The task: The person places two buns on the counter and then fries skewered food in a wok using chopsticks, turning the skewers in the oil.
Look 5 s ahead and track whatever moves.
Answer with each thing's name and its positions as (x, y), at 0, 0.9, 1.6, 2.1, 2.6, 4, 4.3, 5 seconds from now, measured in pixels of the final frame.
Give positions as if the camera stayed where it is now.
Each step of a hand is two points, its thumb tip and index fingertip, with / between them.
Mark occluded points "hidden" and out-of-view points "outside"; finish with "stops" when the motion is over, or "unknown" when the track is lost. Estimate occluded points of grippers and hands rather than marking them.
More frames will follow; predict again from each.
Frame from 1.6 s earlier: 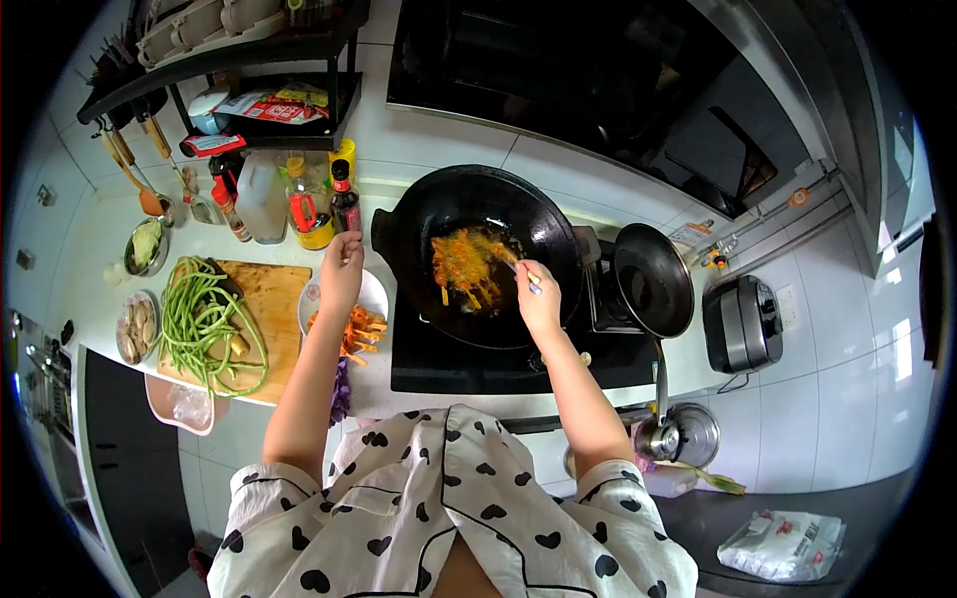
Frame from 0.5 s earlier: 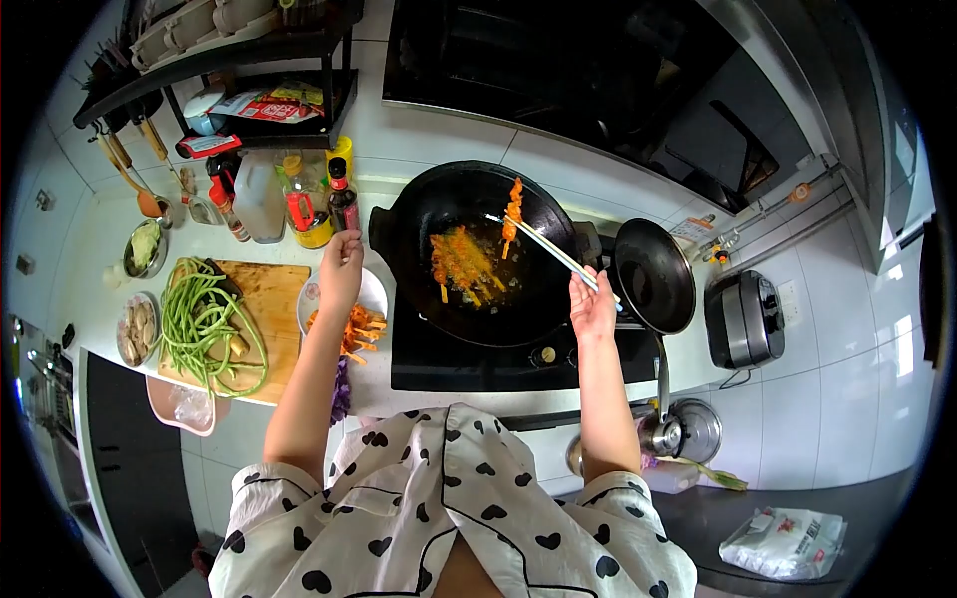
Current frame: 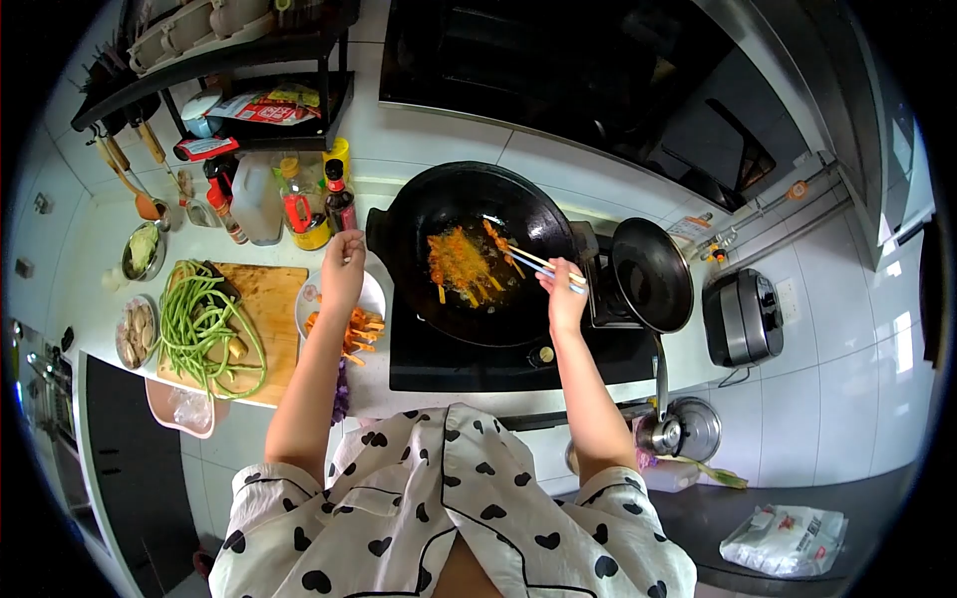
pair of chopsticks: (543, 268) (489, 275) (521, 270) (503, 278) (502, 276) (484, 285) (482, 288) (538, 321)
batch of orange meat skewers: (461, 263) (479, 252) (467, 263) (468, 260) (478, 259) (478, 259) (479, 254) (479, 263)
right hand: (561, 260)/(549, 261) (486, 273)/(486, 268) (531, 261)/(528, 262) (509, 266)/(504, 269) (512, 265)/(506, 270) (495, 289)/(488, 282) (488, 282)/(486, 281) (554, 306)/(547, 312)

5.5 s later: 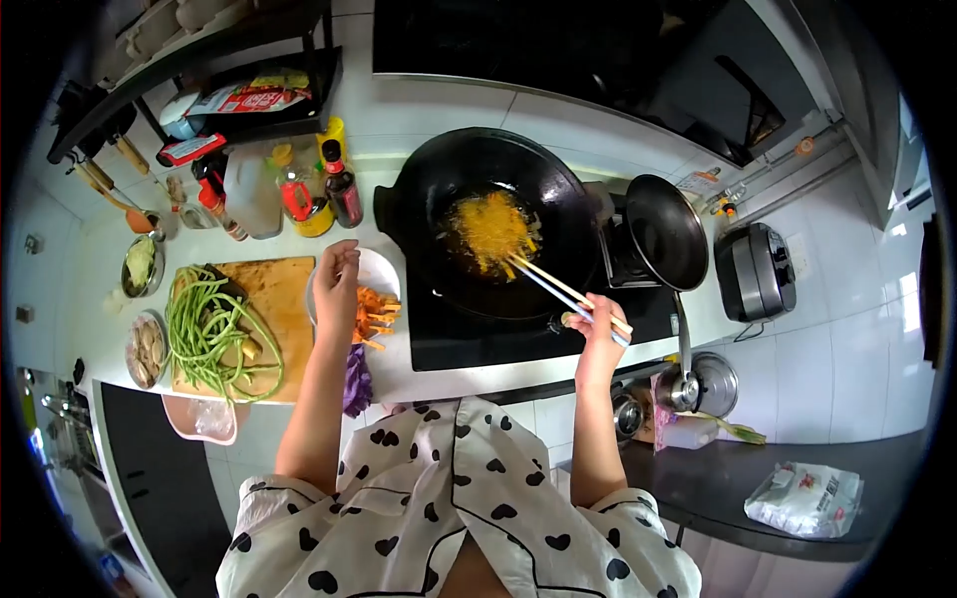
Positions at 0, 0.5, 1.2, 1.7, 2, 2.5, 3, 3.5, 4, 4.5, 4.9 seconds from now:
pair of chopsticks: (568, 296) (410, 330) (399, 326) (384, 316) (376, 317) (372, 318) (378, 321) (383, 318) (387, 324) stops
left hand: (353, 258)/(355, 247) (315, 334)/(320, 327) (344, 357)/(347, 351) (342, 344)/(344, 337) (341, 341)/(343, 334) (339, 337)/(342, 330) (339, 340)/(343, 333) (351, 346)/(354, 344) (363, 338)/(371, 343) (354, 346)/(362, 350) (353, 348)/(359, 347)
right hand: (600, 299)/(588, 297) (437, 339)/(430, 333) (428, 327)/(421, 326) (401, 323)/(398, 318) (388, 328)/(385, 321) (385, 331)/(380, 324) (389, 333)/(385, 325) (395, 331)/(391, 323) (399, 334)/(397, 328) stops

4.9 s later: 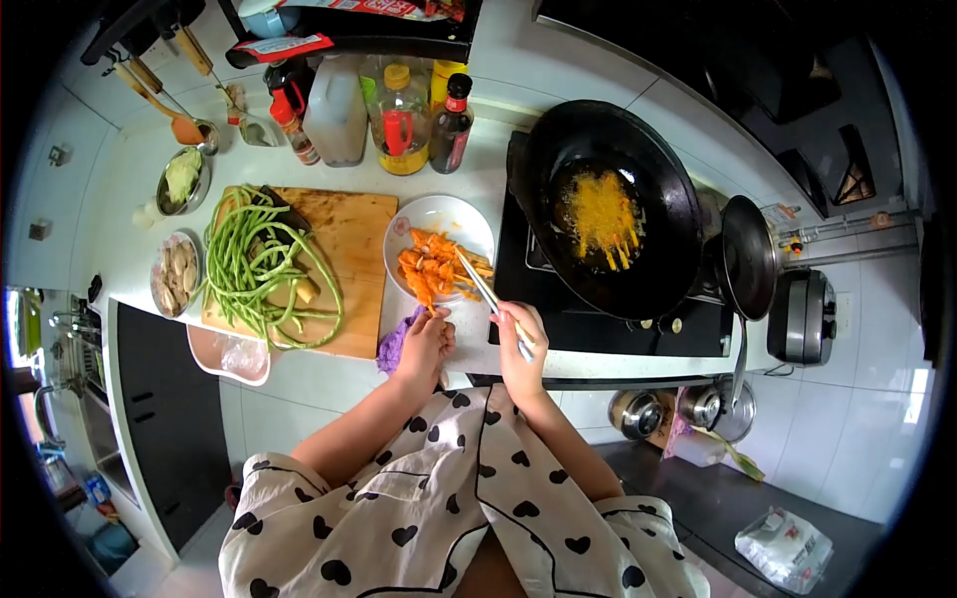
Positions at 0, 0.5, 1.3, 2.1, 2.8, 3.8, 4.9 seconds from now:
pair of chopsticks: (492, 300) (495, 297) (487, 288) (676, 282) (733, 286) (717, 290) (658, 243)
orange meat skewer: (419, 286) (415, 281) (413, 280) (527, 233) (611, 208) (633, 225) (670, 238)
batch of orange meat skewers: (603, 217) (603, 217) (603, 217) (603, 217) (603, 217) (603, 217) (620, 201)
left hand: (440, 314)/(446, 313) (437, 314)/(444, 314) (435, 315)/(443, 316) (497, 302)/(493, 303) (589, 219)/(576, 218) (613, 226)/(596, 226) (590, 248)/(572, 258)
right hand: (504, 315)/(502, 306) (509, 310)/(505, 302) (499, 296)/(495, 288) (693, 326)/(689, 308) (743, 309)/(737, 296) (728, 297)/(718, 286) (666, 233)/(661, 233)

